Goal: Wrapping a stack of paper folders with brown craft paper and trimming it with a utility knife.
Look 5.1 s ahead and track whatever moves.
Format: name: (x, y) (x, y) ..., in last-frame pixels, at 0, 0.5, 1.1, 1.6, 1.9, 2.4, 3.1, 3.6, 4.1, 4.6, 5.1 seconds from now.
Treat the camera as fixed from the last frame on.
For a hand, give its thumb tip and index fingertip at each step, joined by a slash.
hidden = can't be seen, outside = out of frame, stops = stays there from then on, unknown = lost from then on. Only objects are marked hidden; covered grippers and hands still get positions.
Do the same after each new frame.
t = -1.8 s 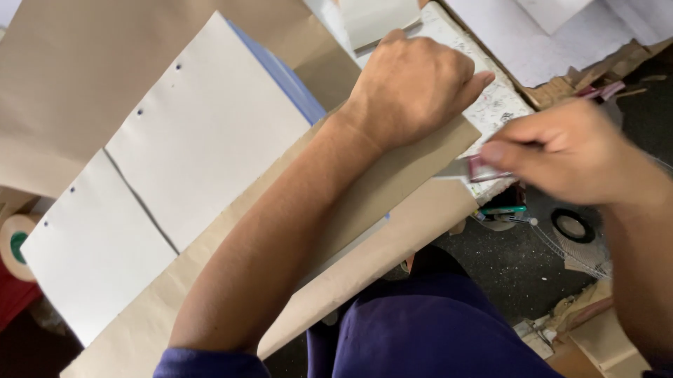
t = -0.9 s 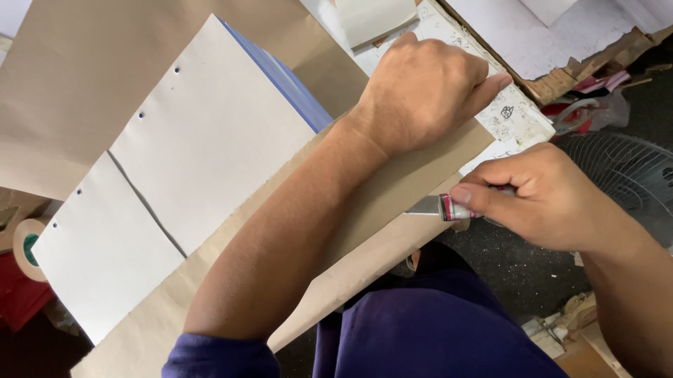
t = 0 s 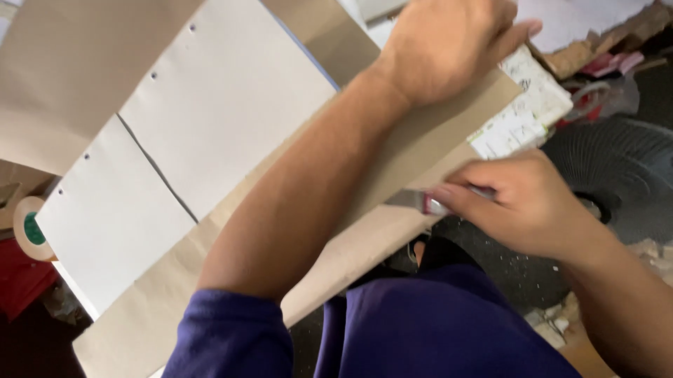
utility knife with red handle: (433, 202) (419, 210) (441, 207) (420, 228) (403, 248) (401, 238) (346, 268) (327, 298) (261, 329) (232, 358) outside
brown craft paper strip: (368, 184) (279, 279) (285, 264) (286, 262) (298, 256) (310, 246) (273, 283) (296, 275) (295, 271) stops
left hand: (534, 25)/(496, 33) (348, 213)/(363, 165) (365, 199)/(382, 142) (365, 199)/(385, 143) (367, 197)/(387, 139) (364, 190)/(374, 131) (286, 270)/(300, 211) (293, 264)/(304, 205) (298, 257)/(311, 199) (300, 251)/(306, 194) (304, 244)/(307, 186)
right hand: (438, 196)/(433, 198) (428, 200)/(425, 195) (445, 198)/(448, 194) (415, 222)/(419, 215) (395, 240)/(398, 234) (401, 230)/(411, 238) (349, 269)/(355, 260) (320, 291)/(325, 289) (265, 327)/(270, 319) (233, 356)/(238, 353) outside

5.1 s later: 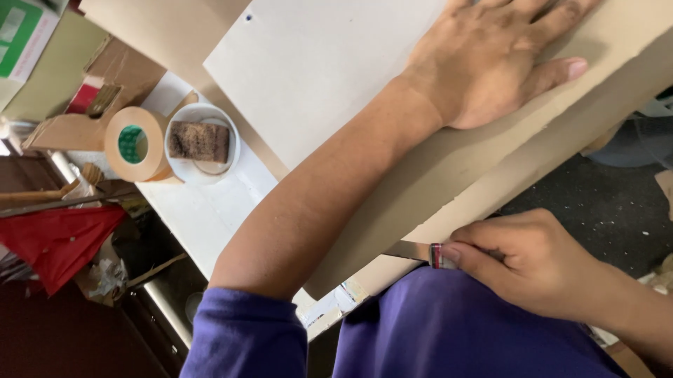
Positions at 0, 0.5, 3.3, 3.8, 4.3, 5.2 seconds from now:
utility knife with red handle: (442, 255) (397, 263) hidden hidden (637, 166) outside
brown craft paper strip: (515, 121) (505, 117) hidden (418, 199) (488, 32) outside
left hand: (582, 62)/outside (600, 38)/(570, 26) unknown
right hand: (443, 253)/(437, 251) (404, 265)/(408, 264) unknown

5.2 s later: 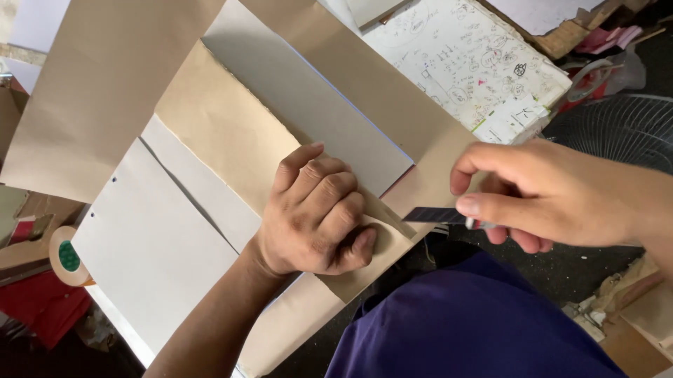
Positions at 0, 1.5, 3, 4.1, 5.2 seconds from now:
utility knife with red handle: (468, 218) (414, 240) (495, 204) (425, 241) (434, 223)
brown craft paper strip: (252, 158) (249, 164) (286, 146) (284, 134) (271, 147)
left hand: (368, 220)/(356, 203) (389, 229)/(385, 174) (400, 260)/(382, 186) (401, 234)/(385, 183) (422, 216)/(419, 175)
right hand: (457, 198)/(451, 182) (415, 247)/(435, 251) (509, 206)/(497, 200) (432, 245)/(431, 249) (441, 227)/(434, 226)

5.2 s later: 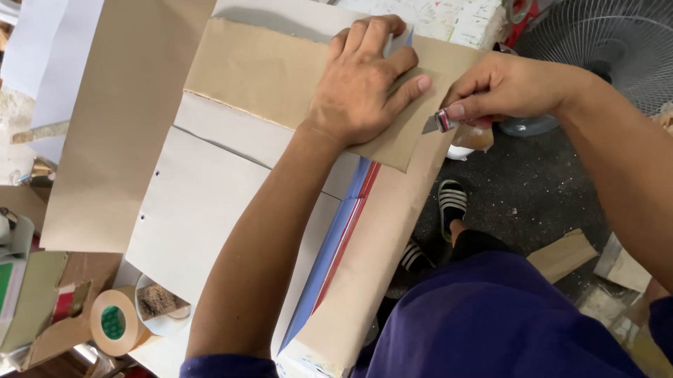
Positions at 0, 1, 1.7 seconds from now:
utility knife with red handle: (445, 120) (437, 131) (495, 144)
brown craft paper strip: (294, 84) (322, 58) (313, 54)
left hand: (428, 84)/(413, 64) (413, 83)/(403, 66) (420, 59)/(398, 44)
right hand: (451, 116)/(447, 126) (447, 129)/(436, 136) (505, 154)/(482, 145)

